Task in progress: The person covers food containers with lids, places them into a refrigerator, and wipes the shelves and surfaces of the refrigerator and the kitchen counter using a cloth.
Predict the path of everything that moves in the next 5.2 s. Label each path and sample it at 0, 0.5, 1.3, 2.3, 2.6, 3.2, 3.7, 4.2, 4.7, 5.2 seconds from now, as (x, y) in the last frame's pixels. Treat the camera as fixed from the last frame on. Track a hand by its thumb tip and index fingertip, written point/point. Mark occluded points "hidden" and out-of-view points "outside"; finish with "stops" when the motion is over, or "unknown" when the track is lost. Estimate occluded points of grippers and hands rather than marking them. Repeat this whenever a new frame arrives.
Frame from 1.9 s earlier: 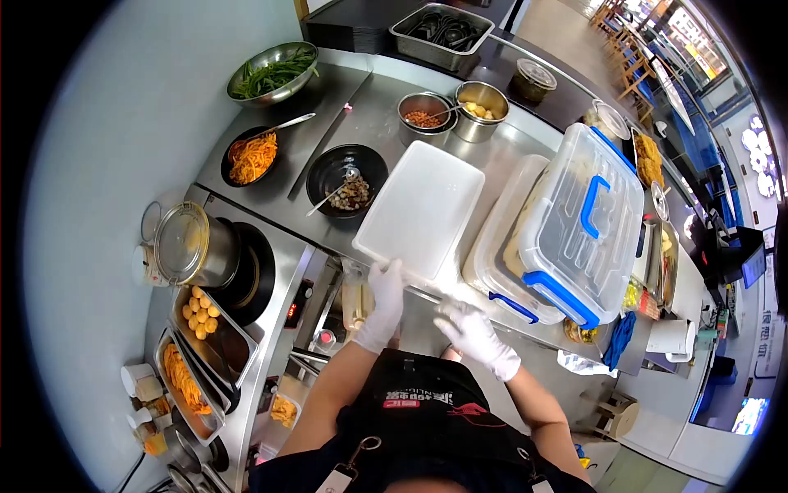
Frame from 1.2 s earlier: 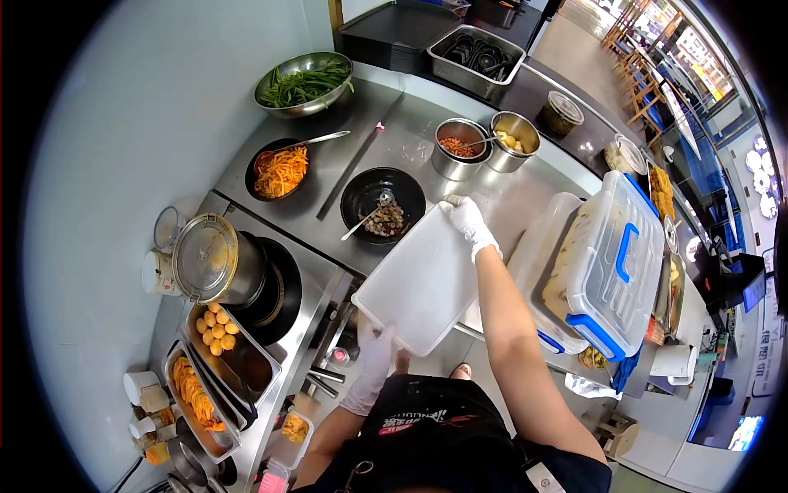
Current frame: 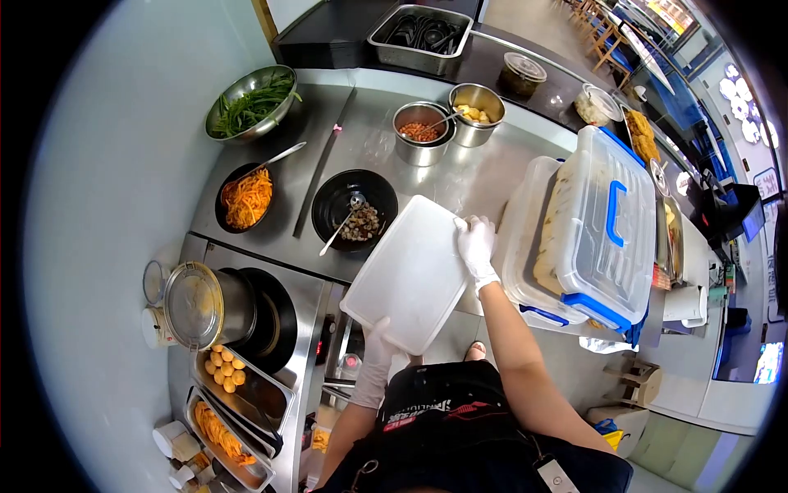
white lidded food container: (408, 274) (398, 292) (434, 374) (597, 467) outside outside outside outside outside outside
left hand: (386, 319)/(386, 303) (361, 338)/(369, 325) (372, 402)/(377, 383) (591, 454)/(587, 440) (614, 473)/(611, 466) outside outside outside outside outside
right hand: (458, 221)/(467, 222) (450, 245)/(459, 251) (494, 353)/(501, 358) (603, 486)/(595, 489) outside outside outside outside outside outside

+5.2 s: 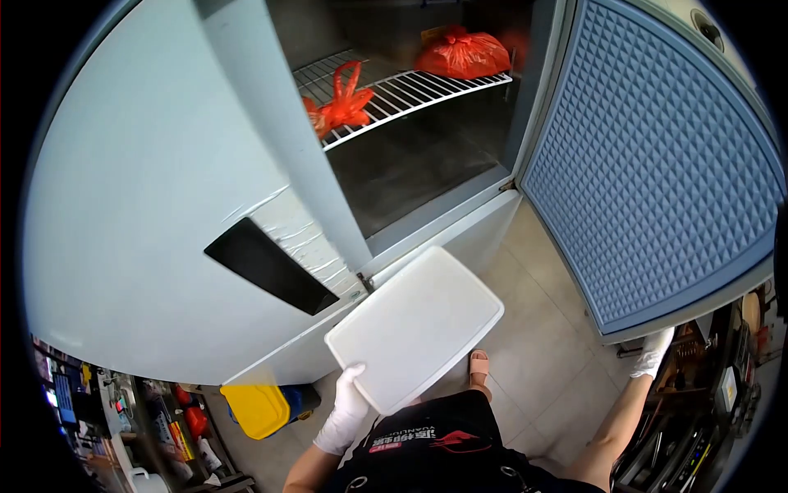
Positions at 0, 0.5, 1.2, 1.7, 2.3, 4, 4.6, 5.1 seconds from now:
white lidded food container: (415, 328) (451, 184) (341, 145) (336, 121) (303, 125) hidden hidden hidden
refrigerator door with blue quilted lining: (653, 173) (631, 163) (621, 153) (631, 158) (631, 165) (638, 106) (640, 101) (641, 108)
left hand: (362, 367)/(371, 351) (424, 221)/(419, 215) (317, 156)/(322, 158) (317, 147)/(321, 147) (297, 139)/(299, 144) (528, 145)/(512, 139) (618, 192)/(619, 193) unknown
right hand: (666, 311)/(661, 305) (679, 279)/(675, 279) (657, 255)/(653, 259) (650, 246)/(646, 250) (649, 244)/(646, 250) (688, 218)/(685, 217) (671, 201)/(667, 204) unknown

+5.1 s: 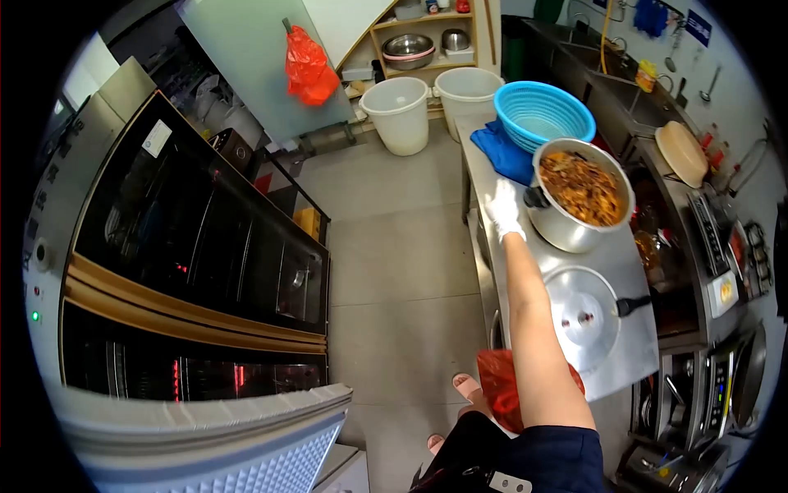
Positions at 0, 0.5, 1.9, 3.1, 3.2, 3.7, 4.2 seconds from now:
refrigerator door with blue quilted lining: (201, 468) (211, 413) hidden hidden hidden hidden hidden
blue cleaning cloth: (502, 150) (484, 157) outside outside outside outside outside

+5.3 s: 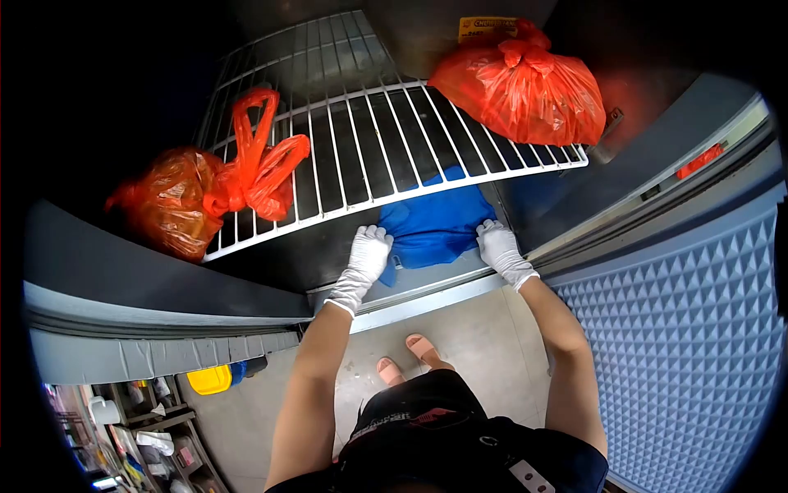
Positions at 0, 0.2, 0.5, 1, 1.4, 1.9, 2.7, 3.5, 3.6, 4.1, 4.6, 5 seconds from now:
blue cleaning cloth: (433, 224) (425, 227) (418, 231) (394, 190) (376, 182) (430, 205) (391, 239) (368, 253) (351, 257) (349, 270) hidden hidden
left hand: (387, 245)/(385, 243) (374, 248)/(373, 247) (366, 249)/(366, 243) (369, 216)/(375, 202) (351, 210)/(357, 194) (399, 216)/(401, 212) (352, 255)/(354, 251) (351, 279)/(347, 266) (358, 284)/(356, 275) (310, 454)/(300, 444) outside outside
right hand: (481, 238)/(483, 234) (472, 243)/(475, 238) (467, 243)/(470, 238) (431, 201)/(423, 183) (421, 176)/(402, 167) (478, 199)/(466, 196) (411, 269)/(426, 237) (388, 255)/(383, 229) (362, 263)/(349, 239) (344, 280)/(325, 262) (253, 390)/(251, 377) (235, 421)/(238, 412)

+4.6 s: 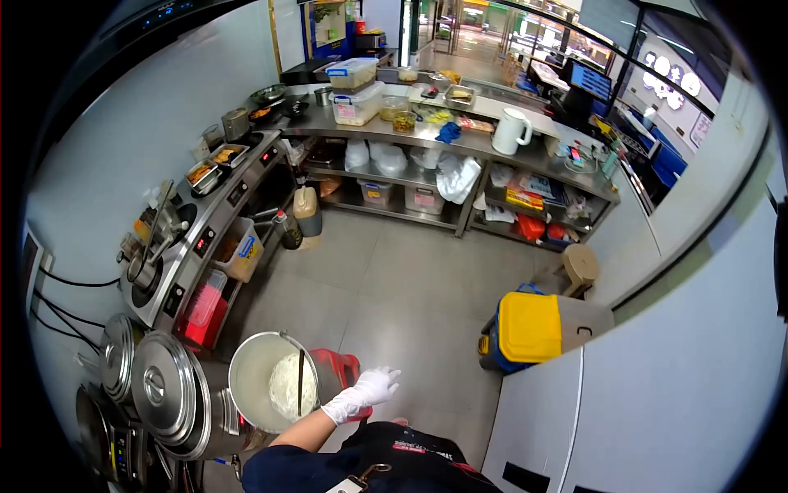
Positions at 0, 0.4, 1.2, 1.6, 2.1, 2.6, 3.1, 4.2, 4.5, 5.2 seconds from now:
clear storage box with light blue handle: (352, 74) (352, 74) (352, 74) (352, 74) (351, 72) (346, 67) (310, 82) (283, 116) (316, 101) (432, 162)
clear storage box with dark blue handle: (357, 105) (357, 105) (357, 105) (357, 105) (357, 105) (357, 105) (356, 98) (353, 113) (374, 128) (432, 263)
left hand: (395, 378)/(395, 364) (403, 288)/(402, 281) (312, 141)/(314, 144) (325, 78)/(329, 85) (337, 67)/(338, 73) (326, 67)/(324, 72) (296, 74)/(294, 84) (259, 117)/(260, 127) (294, 99)/(295, 109) (426, 132)/(437, 146)
right hand: (544, 473)/(551, 471) (495, 381)/(499, 389) (396, 151)/(397, 156) (391, 85)/(390, 89) (374, 57)/(374, 62) (369, 52)/(369, 55) (369, 92)/(371, 97) (365, 101)/(366, 102) (384, 117)/(385, 120) (409, 256)/(403, 260)

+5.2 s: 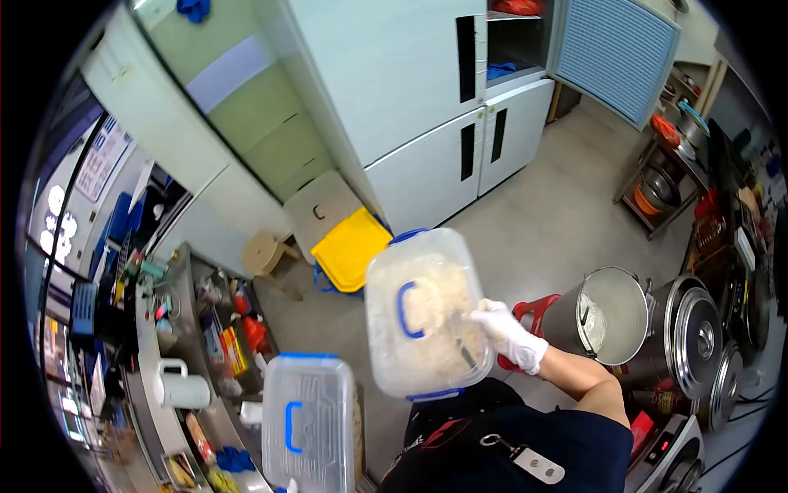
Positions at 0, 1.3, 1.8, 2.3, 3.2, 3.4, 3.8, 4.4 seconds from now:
clear storage box with light blue handle: (310, 425) (540, 74) (504, 46) (451, 44) (455, 51) stops
clear storage box with dark blue handle: (427, 313) (593, 180) (597, 142) (583, 125) (570, 60) (560, 22) outside outside
left hand: (284, 456)/(285, 435) (516, 61)/(516, 64) (490, 40)/(489, 41) (447, 41)/(446, 41) (556, 44)/(553, 46) (548, 9)/(546, 11) outside outside
right hand: (459, 316)/(470, 317) (614, 169)/(615, 170) (615, 128)/(613, 130) (603, 107)/(601, 108) (594, 51)/(591, 53) (584, 13)/(578, 16) outside outside

